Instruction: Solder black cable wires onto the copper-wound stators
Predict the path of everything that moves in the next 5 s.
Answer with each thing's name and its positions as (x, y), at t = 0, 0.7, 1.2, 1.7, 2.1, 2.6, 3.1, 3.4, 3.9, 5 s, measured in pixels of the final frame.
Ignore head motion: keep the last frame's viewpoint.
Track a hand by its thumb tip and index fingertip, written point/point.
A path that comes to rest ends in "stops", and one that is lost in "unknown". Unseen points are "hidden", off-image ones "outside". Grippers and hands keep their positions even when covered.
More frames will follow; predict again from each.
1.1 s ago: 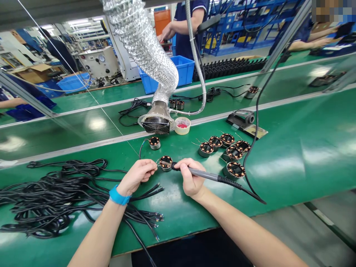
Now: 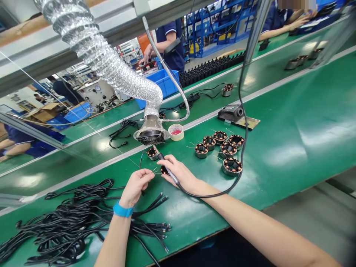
soldering iron: (169, 171) (169, 171) (169, 171) (168, 171) (168, 174) (169, 171) (184, 169) (186, 166) (185, 170) (175, 175)
copper-wound stator: (165, 170) (164, 170) (164, 170) (164, 170) (164, 173) (165, 172) (167, 171) (162, 165) (138, 159) (61, 170)
left hand: (157, 174)/(153, 177) (158, 170)/(154, 175) (155, 169)/(152, 176) (157, 169)/(155, 176) (161, 175)/(155, 179) (157, 170)/(156, 177) (159, 167)/(155, 165) (168, 169)/(162, 161) (147, 161)/(143, 155) (86, 199)/(94, 185)
right hand: (165, 175)/(158, 164) (165, 174)/(158, 164) (166, 174)/(158, 163) (165, 174)/(157, 164) (164, 177)/(157, 166) (164, 175)/(158, 164) (177, 161)/(172, 154) (178, 160)/(175, 154) (176, 162)/(171, 156) (166, 169)/(161, 164)

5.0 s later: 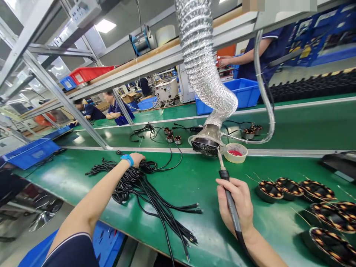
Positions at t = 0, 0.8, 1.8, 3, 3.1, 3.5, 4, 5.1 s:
soldering iron: (230, 200) (234, 199) (229, 199) (233, 197) (235, 196) (253, 189) (263, 198) outside
black power cable: (146, 165) (150, 135) (140, 137) (140, 137) (140, 137) (140, 137) hidden hidden
black power cable: hidden hidden (130, 171) (154, 159) (152, 159) (154, 161) (151, 162) hidden
left hand: (138, 168)/(144, 162) (143, 151)/(142, 152) (124, 172)/(131, 171) (178, 190)/(182, 188) (183, 188)/(184, 186) (199, 187)/(195, 188) (197, 198)/(197, 194) unknown
right hand: (219, 187)/(217, 179) (223, 185)/(219, 177) (218, 186)/(215, 179) (225, 186)/(221, 176) (227, 186)/(222, 175) (248, 180)/(244, 170) (264, 197)/(255, 183) outside

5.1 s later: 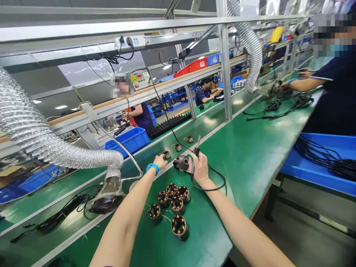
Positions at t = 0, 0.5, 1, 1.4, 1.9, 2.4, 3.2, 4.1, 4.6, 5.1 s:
soldering iron: (195, 159) (193, 159) (193, 159) (193, 159) (192, 160) (191, 161) (191, 161) (191, 160) (191, 164) (152, 204)
copper-wound stator: hidden (160, 159) (157, 163) (155, 166) (167, 183) (167, 186) (167, 186) hidden hidden hidden
copper-wound stator: (167, 154) (164, 156) (161, 160) (159, 164) (174, 181) (176, 181) (176, 181) hidden hidden hidden
copper-wound stator: (178, 147) (178, 147) (178, 147) (178, 147) (178, 147) (173, 151) (169, 154) (167, 171) (164, 177) (164, 177)
copper-wound stator: (190, 139) (190, 139) (190, 139) (190, 139) (190, 139) (190, 139) (175, 152) (173, 168) (169, 170) (169, 170)
right hand: (191, 158)/(190, 153) (189, 158)/(188, 153) (189, 159)/(187, 154) (190, 159)/(188, 154) (189, 160)/(187, 154) (189, 160)/(186, 155) (188, 161)/(185, 156) (190, 160)/(187, 155) (184, 163)/(185, 158) (145, 208)/(141, 200)

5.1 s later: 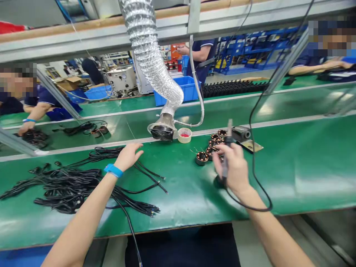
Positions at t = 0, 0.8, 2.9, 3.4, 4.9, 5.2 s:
soldering iron: (227, 154) (185, 163) (174, 167) (176, 164) (167, 161) (165, 160)
copper-wound stator: (220, 180) (184, 162) (166, 167) (170, 164) (163, 160) (162, 160)
left hand: (142, 151)/(142, 147) (159, 157)/(161, 162) (161, 157)/(161, 163) (163, 162)/(162, 167) (157, 160)/(156, 160) (156, 155)/(154, 160)
right hand: (215, 154)/(214, 146) (185, 165)/(178, 159) (168, 175)/(167, 164) (170, 170)/(168, 161) (159, 158)/(158, 154) (157, 159)/(157, 153)

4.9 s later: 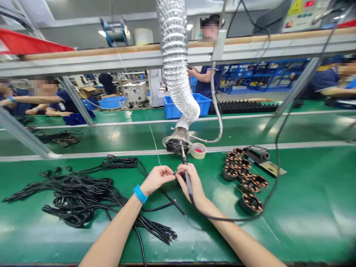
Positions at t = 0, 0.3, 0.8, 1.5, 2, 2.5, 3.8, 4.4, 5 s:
soldering iron: (187, 178) (186, 177) (190, 176) (207, 178) (203, 180) (208, 178) (184, 176) (196, 178) (208, 182)
right hand: (178, 174)/(178, 169) (176, 175)/(177, 169) (180, 174)/(180, 168) (194, 168)/(187, 168) (191, 172)/(184, 175) (195, 170)/(187, 172) (179, 173)/(172, 166) (187, 171)/(182, 165) (194, 173)/(185, 178)

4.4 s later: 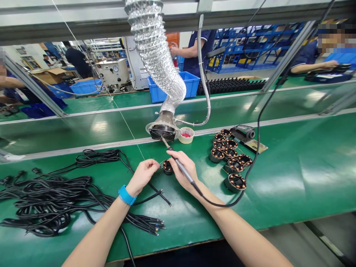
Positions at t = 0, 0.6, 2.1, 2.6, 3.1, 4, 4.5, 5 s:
soldering iron: (181, 166) (193, 170) (201, 171) (181, 186) (185, 184) (169, 168) (167, 172) (174, 167)
right hand: (172, 159)/(166, 154) (179, 161)/(169, 167) (185, 162)/(175, 170) (166, 177)/(162, 182) (169, 176)/(164, 182) (166, 166)/(158, 159) (167, 171)/(157, 163) (170, 167)/(165, 157)

